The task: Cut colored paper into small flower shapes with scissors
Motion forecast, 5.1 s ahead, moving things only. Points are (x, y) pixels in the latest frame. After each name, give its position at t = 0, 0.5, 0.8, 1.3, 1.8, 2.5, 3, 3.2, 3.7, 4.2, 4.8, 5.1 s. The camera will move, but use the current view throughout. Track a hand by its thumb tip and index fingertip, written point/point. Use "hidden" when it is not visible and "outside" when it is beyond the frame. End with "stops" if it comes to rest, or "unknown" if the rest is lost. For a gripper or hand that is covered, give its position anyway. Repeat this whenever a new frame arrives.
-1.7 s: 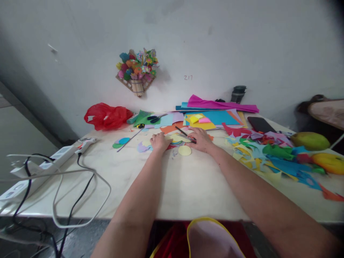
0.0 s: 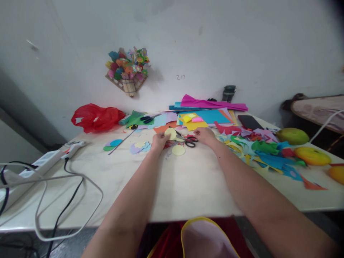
pale yellow paper circle: (170, 134) (172, 135) (172, 135) (172, 135) (172, 135) (172, 135) (173, 134) (173, 133) (173, 133) (177, 136) stops
red paper flower: (190, 138) (190, 138) (190, 138) (190, 138) (190, 138) (190, 137) (187, 129) (184, 132) (180, 134) stops
left hand: (171, 134)/(170, 135) (175, 137)/(173, 138) (174, 137)/(173, 138) (173, 137)/(173, 138) (174, 137)/(173, 138) (174, 138)/(174, 138) (173, 135)/(173, 136) (174, 134)/(173, 135) (177, 137)/(177, 135) (180, 141)/(181, 137) (176, 135)/(181, 136) (178, 137)/(178, 138)
right hand: (196, 135)/(193, 133) (206, 134)/(201, 131) (202, 134)/(204, 132) (202, 137)/(202, 136) (192, 137)/(195, 139) (193, 135)/(193, 138) (190, 125)/(191, 126) (184, 127)/(187, 124) (182, 130)/(182, 125) stops

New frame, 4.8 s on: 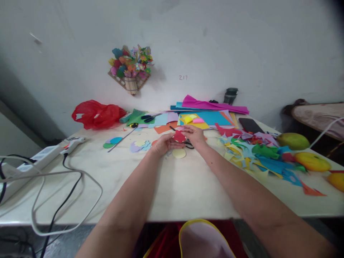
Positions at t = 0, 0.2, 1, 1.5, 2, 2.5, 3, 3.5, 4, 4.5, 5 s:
pale yellow paper circle: (178, 136) (178, 136) (179, 136) (178, 136) (178, 136) (178, 136) (178, 136) (178, 136) (172, 132) (170, 133) (168, 131)
red paper flower: (179, 137) (179, 136) (180, 137) (179, 137) (179, 137) (179, 137) (178, 137) (178, 137) (171, 132) (169, 133) (167, 131)
left hand: (177, 135)/(181, 136) (179, 137)/(179, 138) (180, 137)/(180, 138) (169, 127)/(178, 136) (180, 138)/(180, 138) (181, 138)/(178, 139) (180, 137)/(177, 138) (181, 137)/(179, 138) (174, 132)/(173, 134) (172, 131)/(170, 133) (170, 131)/(169, 132)
right hand: (180, 133)/(181, 127) (180, 131)/(181, 126) (180, 136)/(183, 137) (180, 135)/(183, 137) (179, 135)/(184, 137) (179, 133)/(183, 138) (180, 135)/(183, 138) (181, 134)/(183, 138) (186, 137)/(187, 137) (189, 143)/(187, 139) (192, 140)/(187, 137)

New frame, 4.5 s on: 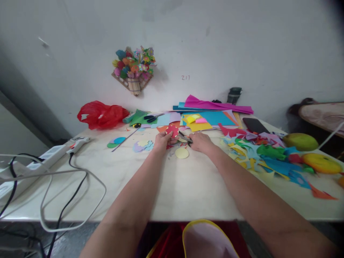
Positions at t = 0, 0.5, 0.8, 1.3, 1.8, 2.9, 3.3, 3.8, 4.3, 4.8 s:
black-handled scissors: (188, 141) (188, 139) (188, 137) (188, 134) (188, 135) (179, 139) stops
pale yellow paper circle: (173, 133) (171, 132) (171, 132) (171, 132) (168, 130) stops
red paper flower: (172, 133) (170, 132) (170, 132) (171, 132) (167, 130) stops
left hand: (174, 132)/(173, 133) (172, 131)/(171, 132) (174, 131)/(171, 133) (173, 132)/(172, 133) (169, 130)/(167, 131) (167, 128)/(165, 130) (168, 128)/(165, 131) stops
right hand: (192, 143)/(190, 139) (195, 140)/(190, 137) (196, 140)/(192, 134) (193, 138)/(193, 135) (182, 138)/(186, 138) (174, 139)/(177, 144) (172, 139)/(177, 145) stops

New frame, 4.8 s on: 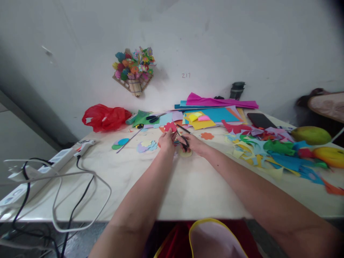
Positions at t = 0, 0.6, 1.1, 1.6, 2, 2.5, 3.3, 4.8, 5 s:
right hand: (174, 138)/(180, 143) (174, 140)/(181, 143) (176, 141)/(181, 143) (176, 142)/(180, 143) (176, 142)/(181, 143) (176, 140)/(180, 141) (180, 137)/(182, 140) stops

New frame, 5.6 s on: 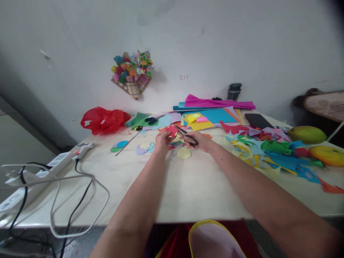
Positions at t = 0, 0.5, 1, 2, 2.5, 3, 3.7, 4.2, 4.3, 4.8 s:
black-handled scissors: (184, 134) (183, 133) (183, 133) (182, 132) (181, 131) (181, 132) (191, 127) stops
pale yellow paper circle: (172, 130) (173, 130) (173, 130) (174, 130) (174, 130) (174, 130) (179, 132) (181, 135) stops
red paper flower: (171, 130) (173, 130) (173, 130) (174, 130) (174, 130) (174, 130) (179, 132) (180, 135) stops
right hand: (182, 139)/(183, 141) (181, 137)/(181, 140) (179, 136)/(181, 139) (179, 134)/(181, 139) (178, 134)/(180, 139) (178, 135)/(180, 139) (184, 131)/(187, 130) (184, 134)/(186, 129) (185, 134)/(186, 128) (187, 133)/(188, 128)

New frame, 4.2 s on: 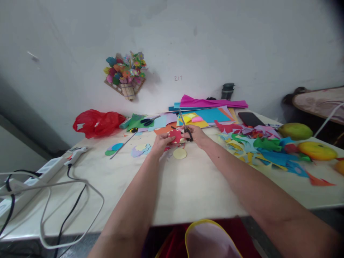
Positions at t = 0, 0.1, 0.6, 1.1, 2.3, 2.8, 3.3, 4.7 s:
black-handled scissors: (185, 127) (186, 127) (188, 127) (185, 127) (185, 127) (182, 136) stops
pale yellow paper circle: (176, 136) (176, 136) (177, 138) (178, 139) (173, 134) (166, 134) (168, 135) (169, 136)
red paper flower: (175, 136) (175, 136) (177, 138) (178, 139) (172, 134) (166, 134) (168, 135) (168, 136)
left hand: (177, 137)/(176, 139) (177, 137)/(176, 139) (178, 139)/(177, 141) (179, 139)/(179, 139) (176, 132)/(176, 134) (170, 131)/(170, 133) (173, 132)/(172, 134) (173, 133)/(173, 135)
right hand: (179, 135)/(181, 129) (180, 134)/(181, 129) (182, 133)/(183, 128) (180, 135)/(181, 129) (178, 132)/(181, 128) (178, 141)/(182, 142) stops

